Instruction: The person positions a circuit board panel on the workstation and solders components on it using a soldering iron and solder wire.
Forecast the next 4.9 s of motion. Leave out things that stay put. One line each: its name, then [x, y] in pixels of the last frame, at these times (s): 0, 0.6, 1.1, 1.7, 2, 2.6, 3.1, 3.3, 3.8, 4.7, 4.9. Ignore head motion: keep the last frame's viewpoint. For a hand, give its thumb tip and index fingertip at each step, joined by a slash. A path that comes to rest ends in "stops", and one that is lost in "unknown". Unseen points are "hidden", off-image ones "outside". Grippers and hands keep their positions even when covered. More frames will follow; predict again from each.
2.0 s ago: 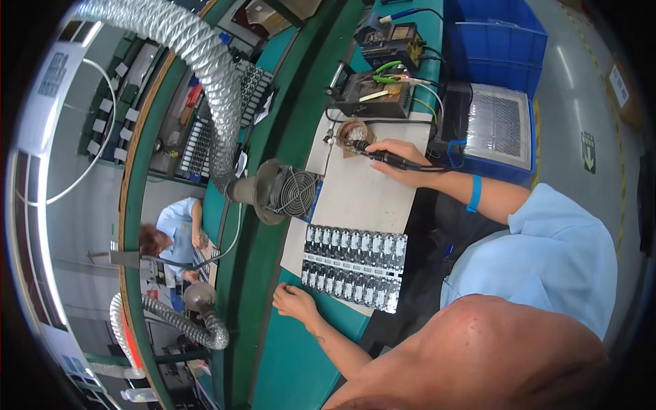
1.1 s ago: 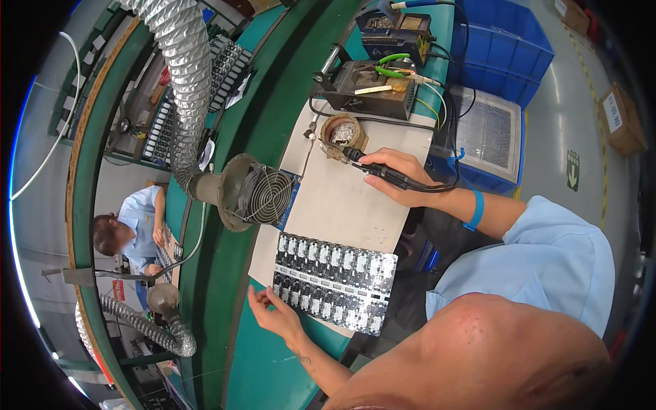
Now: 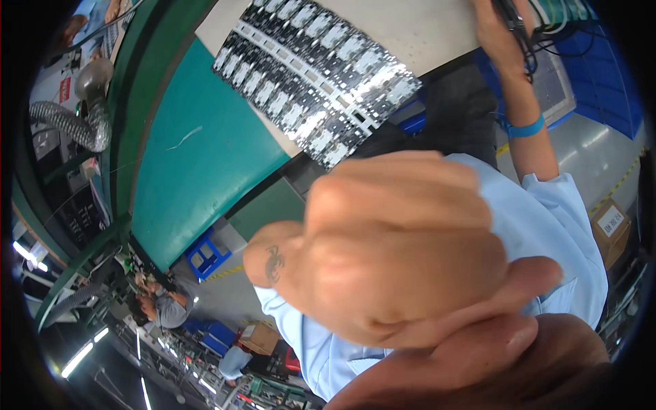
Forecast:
black and white circuit board panel: [316, 78] [316, 78] [323, 66] [321, 65] [315, 64] [288, 97] [247, 98] [240, 95] [243, 105] stops
black soldering iron: [512, 20] outside outside outside outside outside outside outside outside outside outside
left hand: [492, 263]/[419, 298] [253, 95]/[251, 92] [227, 57]/[216, 60] [223, 59]/[217, 63] [215, 64]/[216, 64] [187, 139]/[193, 126] [200, 198]/[198, 187] [212, 199]/[209, 187] [250, 208]/[246, 192] [298, 186]/[293, 182] [301, 183]/[301, 174]
right hand: [391, 108]/[421, 56] outside outside outside outside outside outside outside outside unknown

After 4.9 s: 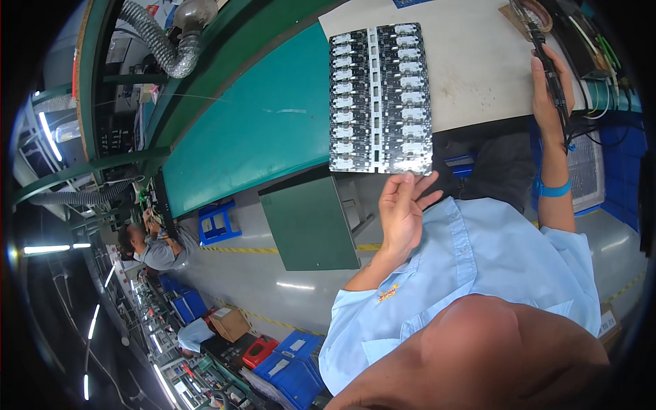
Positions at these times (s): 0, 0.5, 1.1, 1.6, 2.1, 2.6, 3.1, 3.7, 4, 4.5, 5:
black and white circuit board panel: [379, 97] [372, 101] [374, 97] [367, 96] [362, 96] [361, 93] [363, 92] [368, 88] [367, 87] [364, 94] [372, 99]
black soldering iron: [546, 64] [488, 84] [449, 122] [446, 114] [455, 96] [455, 89] [448, 93] [445, 101] [444, 96] [449, 92] [450, 96]
thin silver solder wire: [275, 111] [275, 111] [275, 111] [275, 111] [275, 111] [275, 111] [275, 111] [275, 111] [275, 111] [275, 111] [293, 129]
left hand: [409, 181]/[410, 175] [421, 174]/[427, 162] [348, 177]/[354, 168] [347, 172]/[350, 164] [364, 165]/[362, 156] [374, 165]/[365, 159] [371, 165]/[357, 167] [366, 160]/[349, 163] [369, 161]/[350, 162] [340, 156]/[328, 151] [289, 137]/[292, 121]
right hand: [532, 62]/[541, 46] [478, 102]/[479, 78] [443, 167]/[437, 132] [442, 157]/[437, 126] [449, 127]/[444, 101] [448, 122]/[443, 98] [445, 119]/[437, 98] [446, 118]/[434, 102] [447, 116]/[435, 102] [445, 114]/[436, 98] [449, 111]/[442, 96]

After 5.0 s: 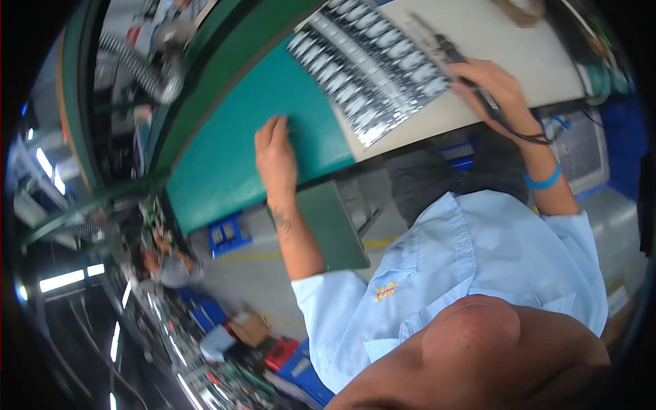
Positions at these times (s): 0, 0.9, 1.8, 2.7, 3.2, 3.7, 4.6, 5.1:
black soldering iron: [463, 68] [508, 87] [475, 126] [470, 133] [472, 130] [472, 94] [468, 132] [459, 164]
thin silver solder wire: [266, 148] [340, 173] [273, 148] [285, 137] [287, 132] [279, 170] [288, 169] [277, 153]
left hand: [284, 137]/[284, 119] [418, 166]/[420, 158] [381, 155]/[379, 151] [398, 151]/[399, 151] [390, 153]/[389, 153] [381, 159]/[378, 160] [395, 160]/[393, 160] [401, 159]/[398, 164]
right hand: [464, 86]/[455, 68] [497, 115]/[508, 72] [471, 154]/[466, 114] [466, 161]/[459, 126] [468, 165]/[464, 125] [463, 127]/[458, 93] [467, 164]/[459, 128] [460, 184]/[451, 158]

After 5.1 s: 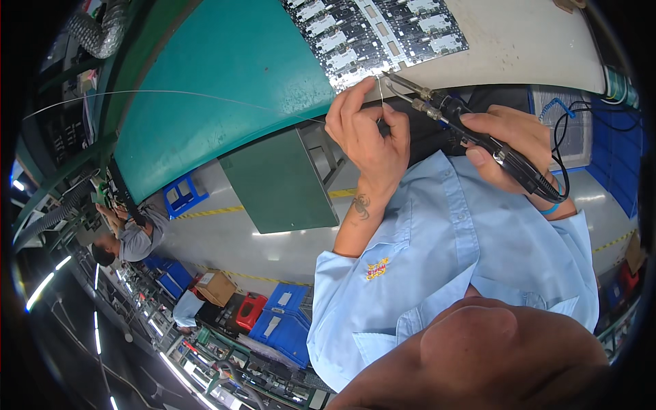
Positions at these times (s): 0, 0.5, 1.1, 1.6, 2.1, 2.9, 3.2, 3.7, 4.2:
black soldering iron: [469, 127] [463, 128] [459, 127] [459, 129] [469, 123] [466, 108] [457, 107] [452, 105] [446, 104]
thin silver solder wire: [226, 99] [239, 121] [231, 119] [224, 118] [223, 113] [220, 67] [219, 107] [215, 86] [215, 110]
right hand: [466, 150]/[463, 119] [459, 151]/[455, 120] [457, 151]/[452, 119] [454, 152]/[450, 122] [467, 148]/[465, 113] [462, 136]/[457, 98] [454, 132]/[448, 97] [450, 130]/[441, 96] [446, 131]/[437, 96]

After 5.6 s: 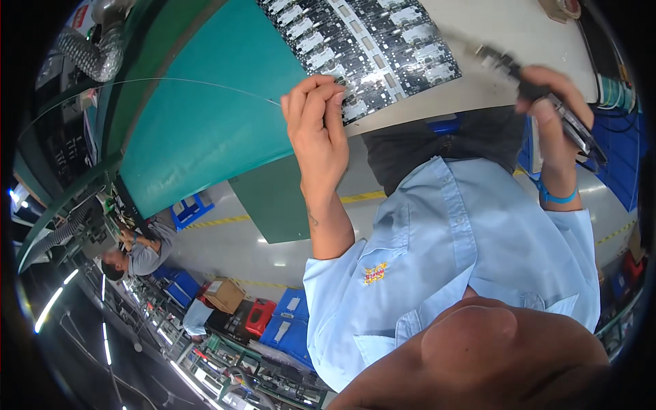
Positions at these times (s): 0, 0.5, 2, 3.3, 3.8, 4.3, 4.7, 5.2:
black soldering iron: [525, 87] [466, 109] [531, 50] [523, 52] [524, 53] [589, 74] [577, 62] [533, 40]
thin silver solder wire: [205, 83] [214, 89] [222, 146] [210, 152] [189, 102] [178, 135] [180, 128] [176, 138]
left hand: [340, 97]/[346, 89] [352, 96]/[361, 89] [372, 102]/[374, 115] [347, 101]/[346, 106] [342, 94]/[341, 94] [297, 83]/[295, 85] [293, 87]/[293, 85] [301, 80]/[300, 80]
right hand: [528, 102]/[523, 71] [468, 132]/[455, 110] [530, 58]/[528, 35] [516, 58]/[516, 36] [516, 59]/[517, 37] [572, 53]/[578, 36] [560, 50]/[571, 31] [517, 37]/[517, 17]

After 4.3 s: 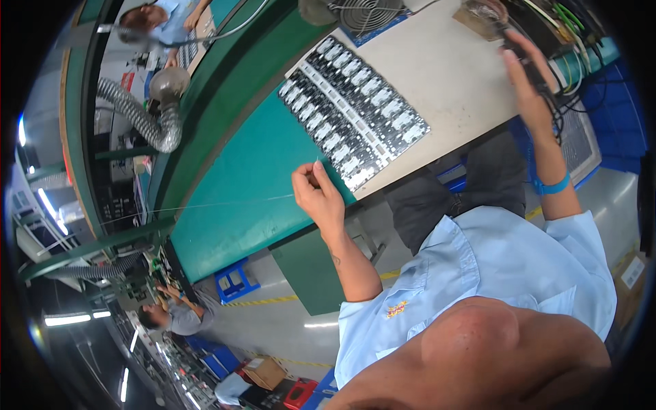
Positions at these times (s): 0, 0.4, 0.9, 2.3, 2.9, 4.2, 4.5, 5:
black soldering iron: [527, 66] [509, 63] [472, 71] [466, 68] [464, 79] [430, 151] [429, 155] [423, 160]
left hand: [317, 166]/[317, 168] [315, 169]/[315, 168] [320, 163]/[320, 163] [323, 163]/[320, 161] [320, 174]/[317, 172] [364, 169]/[360, 171] [369, 170]/[365, 174] [370, 170]/[367, 175]
right hand: [505, 59]/[504, 38] [492, 64]/[493, 39] [460, 76]/[455, 58] [456, 79]/[452, 61] [459, 89]/[453, 67] [435, 172]/[420, 141] [430, 173]/[416, 152] [424, 174]/[410, 157]

